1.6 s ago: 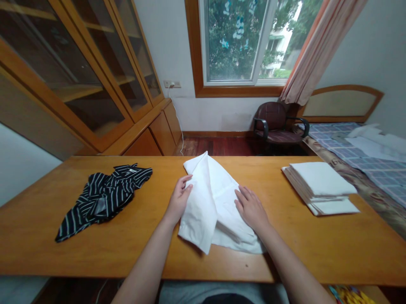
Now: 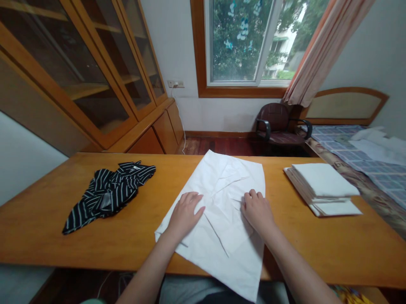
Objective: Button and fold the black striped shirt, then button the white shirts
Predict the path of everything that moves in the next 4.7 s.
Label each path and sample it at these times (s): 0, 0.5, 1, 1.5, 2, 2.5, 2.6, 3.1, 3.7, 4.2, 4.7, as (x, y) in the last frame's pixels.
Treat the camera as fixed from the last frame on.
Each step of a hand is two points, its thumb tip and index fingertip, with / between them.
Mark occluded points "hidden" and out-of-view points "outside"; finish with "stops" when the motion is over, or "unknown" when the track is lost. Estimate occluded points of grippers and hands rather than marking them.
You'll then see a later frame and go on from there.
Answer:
white collared shirt: (219, 220) (213, 218) (206, 220) (206, 222) (209, 238) (208, 236) (208, 233) (210, 229) (211, 235) (213, 237) (211, 233)
left hand: (202, 207)/(203, 197) (191, 201)/(200, 191) (184, 194)/(191, 182) (170, 198)/(176, 187) (168, 203)/(169, 194) (172, 170)/(173, 166) (174, 168)/(169, 158) (194, 203)/(198, 195) (194, 215)/(199, 204) (193, 226)/(200, 214) (192, 215)/(195, 215)
right hand: (246, 204)/(245, 201) (232, 206)/(229, 201) (216, 220)/(215, 223) (231, 209)/(225, 203) (236, 231)/(229, 220) (230, 196)/(226, 184) (230, 190)/(229, 177) (231, 199)/(230, 189) (235, 207)/(231, 197) (238, 218)/(234, 209) (234, 201)/(231, 200)

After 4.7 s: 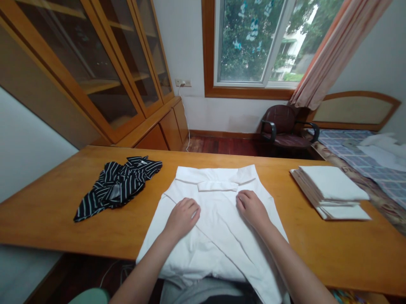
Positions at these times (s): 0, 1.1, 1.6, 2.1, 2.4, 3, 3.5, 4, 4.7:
white collared shirt: (216, 230) (215, 224) (215, 222) (213, 221) (213, 218) (215, 208) stops
left hand: (198, 210)/(201, 211) (204, 181)/(205, 168) (205, 184)/(206, 176) (206, 177)/(210, 176) (210, 169)/(212, 169) (212, 168)/(214, 169) stops
right hand: (239, 199)/(236, 198) (233, 178)/(227, 170) (229, 185)/(225, 180) (224, 180)/(221, 177) (221, 175)/(218, 173) (221, 175)/(220, 174) (224, 172)/(222, 172) (223, 170)/(223, 170) (218, 173)/(216, 172)

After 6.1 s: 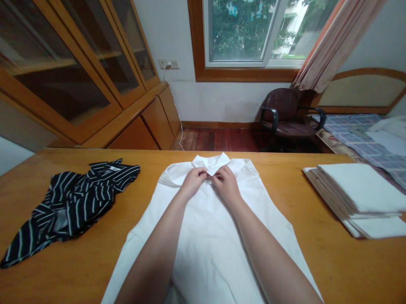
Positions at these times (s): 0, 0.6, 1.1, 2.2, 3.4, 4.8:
right hand: (214, 176)/(211, 176) (212, 178)/(209, 175) (212, 177)/(209, 173) (213, 179)/(211, 180) (212, 176)/(210, 173) (246, 165)/(242, 170)

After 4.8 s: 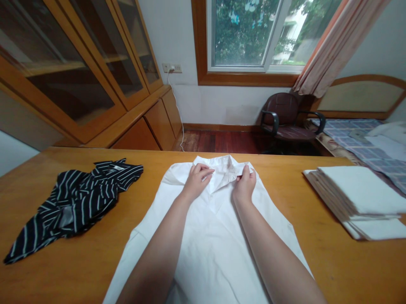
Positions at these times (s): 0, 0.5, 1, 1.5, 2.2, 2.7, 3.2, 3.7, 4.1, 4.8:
white collared shirt: (212, 230) (211, 230) (210, 232) (211, 237) stops
left hand: (211, 176)/(215, 172) (210, 176)/(214, 172) (205, 171)/(209, 170) (207, 191)/(208, 195) (208, 196)/(209, 197) stops
right hand: (247, 166)/(243, 171) (243, 172)/(239, 171) (221, 179)/(215, 178) (226, 176)/(222, 177) (219, 190)/(215, 190) (214, 198)/(214, 196) (213, 197)/(215, 198) (214, 197)/(214, 198) stops

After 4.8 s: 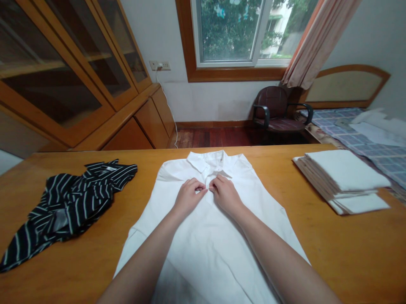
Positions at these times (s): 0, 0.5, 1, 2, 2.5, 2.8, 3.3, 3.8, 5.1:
left hand: (206, 190)/(205, 192) (207, 190)/(205, 192) (208, 190)/(207, 193) (193, 187)/(197, 186) (194, 187)/(199, 187) (194, 187)/(199, 187) (196, 187)/(201, 188) (196, 187)/(201, 188) (206, 195)/(211, 197)
right hand: (212, 188)/(210, 190) (211, 188)/(211, 190) (211, 189)/(211, 191) (215, 186)/(207, 186) (212, 185)/(210, 188) (215, 183)/(212, 186) (213, 187)/(215, 186) (219, 185)/(215, 176) (221, 179)/(215, 172)

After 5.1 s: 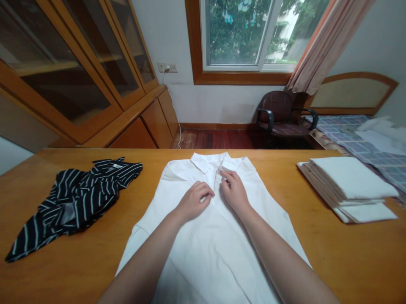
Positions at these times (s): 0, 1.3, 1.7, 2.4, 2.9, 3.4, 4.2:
white collared shirt: (209, 228) (210, 229) (211, 232) (211, 228) (209, 226) (210, 220) (209, 218)
left hand: (209, 196)/(214, 198) (167, 182)/(166, 185) (207, 219)/(212, 210) (190, 208)/(198, 202) (100, 194)/(83, 175) (198, 199)/(203, 187) (198, 188)/(198, 176)
right hand: (224, 181)/(219, 174) (230, 170)/(223, 166) (230, 171)/(223, 166) (231, 171)/(223, 167) (231, 171)/(223, 168) (230, 172)/(222, 169) (214, 190)/(212, 192)

